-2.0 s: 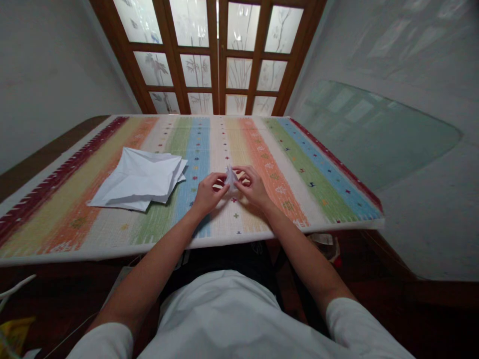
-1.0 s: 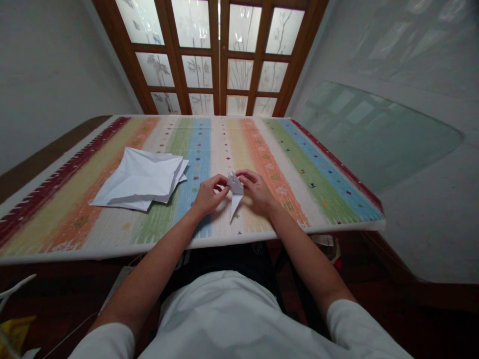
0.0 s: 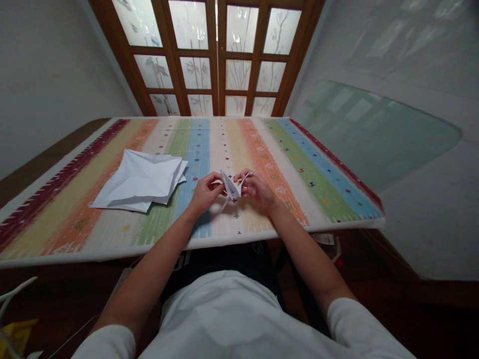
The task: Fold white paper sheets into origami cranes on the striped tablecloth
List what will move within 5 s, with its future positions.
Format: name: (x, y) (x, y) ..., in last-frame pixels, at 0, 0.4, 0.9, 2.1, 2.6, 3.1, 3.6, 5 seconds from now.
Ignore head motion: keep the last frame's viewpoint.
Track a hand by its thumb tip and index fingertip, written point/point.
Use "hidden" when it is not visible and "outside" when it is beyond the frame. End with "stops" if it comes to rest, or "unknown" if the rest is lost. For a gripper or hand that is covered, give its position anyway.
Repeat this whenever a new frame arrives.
white origami paper sheet: (231, 188) (219, 183) (236, 179) (230, 184) (230, 187) (234, 185) (232, 182) (229, 174)
left hand: (229, 184)/(225, 183) (216, 173)/(215, 174) (239, 197)/(232, 171) (233, 192)/(232, 180) (233, 193)/(222, 187) (231, 194)/(233, 186) (228, 188)/(226, 180) (224, 189)/(223, 173)
right hand: (241, 181)/(242, 181) (238, 186)/(235, 189) (232, 183)/(232, 189) (230, 188)/(231, 182) (231, 190)/(233, 189) (235, 186)/(238, 186) (234, 179)/(239, 180) (233, 188)/(237, 167)

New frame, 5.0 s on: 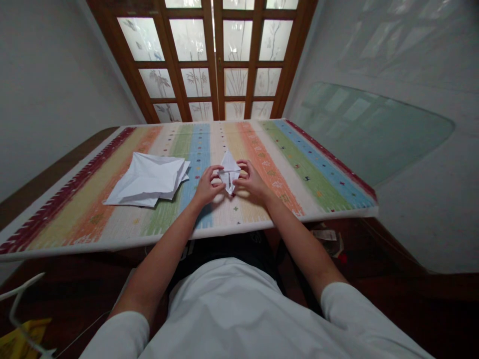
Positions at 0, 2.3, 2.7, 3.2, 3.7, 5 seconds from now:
white origami paper sheet: (229, 172) (217, 160) (219, 160) (220, 160) (227, 166) (230, 171)

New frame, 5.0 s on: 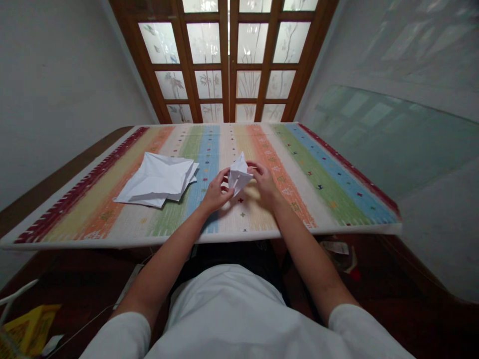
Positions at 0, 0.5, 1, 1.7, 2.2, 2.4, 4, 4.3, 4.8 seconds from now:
white origami paper sheet: (239, 175) (239, 173) (236, 173) (239, 175) (240, 176) (241, 176) (229, 182) (236, 186) (238, 191)
left hand: (232, 190)/(233, 169) (232, 188)/(233, 169) (235, 186)/(231, 170) (234, 188)/(234, 175) (228, 180)/(226, 182) (227, 178)/(226, 180) (207, 182)/(199, 163) (226, 190)/(230, 182) (244, 212)/(237, 190)

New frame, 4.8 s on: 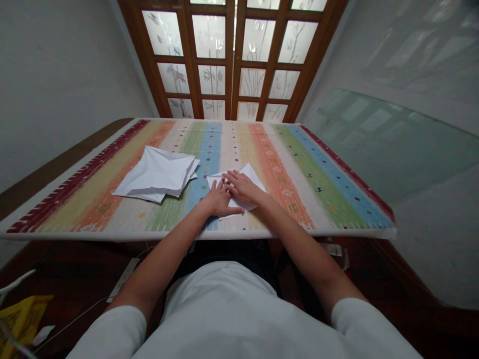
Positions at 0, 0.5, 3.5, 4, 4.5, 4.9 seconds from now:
stack of white paper sheets: (159, 174) (159, 174) (181, 175) (200, 160) (207, 163) (211, 165)
left hand: (243, 210)/(237, 188) (235, 214)/(228, 194) (169, 174)/(159, 167) (181, 155)/(174, 154) (193, 159)/(187, 156) (193, 152)/(188, 158)

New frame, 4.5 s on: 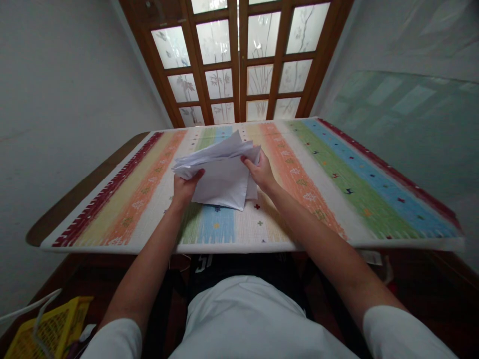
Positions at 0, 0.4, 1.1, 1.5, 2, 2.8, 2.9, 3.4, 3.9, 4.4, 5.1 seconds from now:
stack of white paper sheets: (219, 173) (224, 174) (226, 174) (233, 178) (236, 188) (238, 200) (238, 200) (237, 201) (236, 194) (236, 170) (184, 179)
left hand: (205, 169)/(199, 166) (204, 162)/(200, 168) (214, 175)/(209, 171) (213, 168)/(211, 169) (218, 175)/(212, 162) (223, 191)/(222, 176) (227, 190)/(227, 176) (237, 205)/(226, 188) unknown
right hand: (240, 157)/(243, 147) (237, 170)/(241, 148) (243, 175)/(244, 165) (245, 167)/(244, 165) unknown

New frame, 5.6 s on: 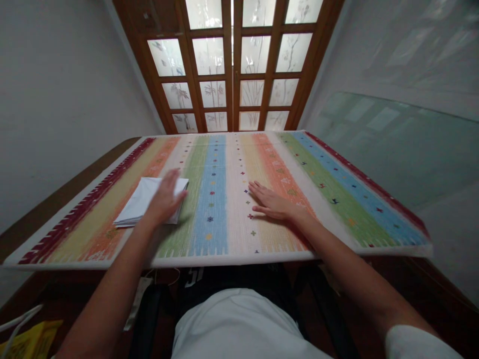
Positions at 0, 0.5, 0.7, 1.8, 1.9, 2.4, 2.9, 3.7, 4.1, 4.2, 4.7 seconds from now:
white origami paper sheet: hidden hidden hidden hidden hidden (159, 190) (220, 182) (242, 192) (240, 193) (241, 194) (240, 198)
left hand: (185, 192)/(179, 175) (234, 226)/(236, 198) (235, 227)/(236, 198) (160, 213)/(161, 213) (160, 215)/(162, 212) (154, 203)/(158, 200) (237, 201)/(243, 203) (231, 216)/(240, 198) (219, 195)/(218, 181) (219, 196)/(218, 182) (240, 211)/(242, 205)
right hand: (250, 211)/(245, 187) (248, 227)/(241, 195) (248, 227)/(241, 195) (256, 198)/(257, 207) (256, 198)/(257, 207) (255, 200)/(256, 206) (262, 195)/(262, 170) (262, 194)/(260, 197) (264, 193)/(260, 180) (264, 196)/(258, 191) (256, 216)/(250, 203)

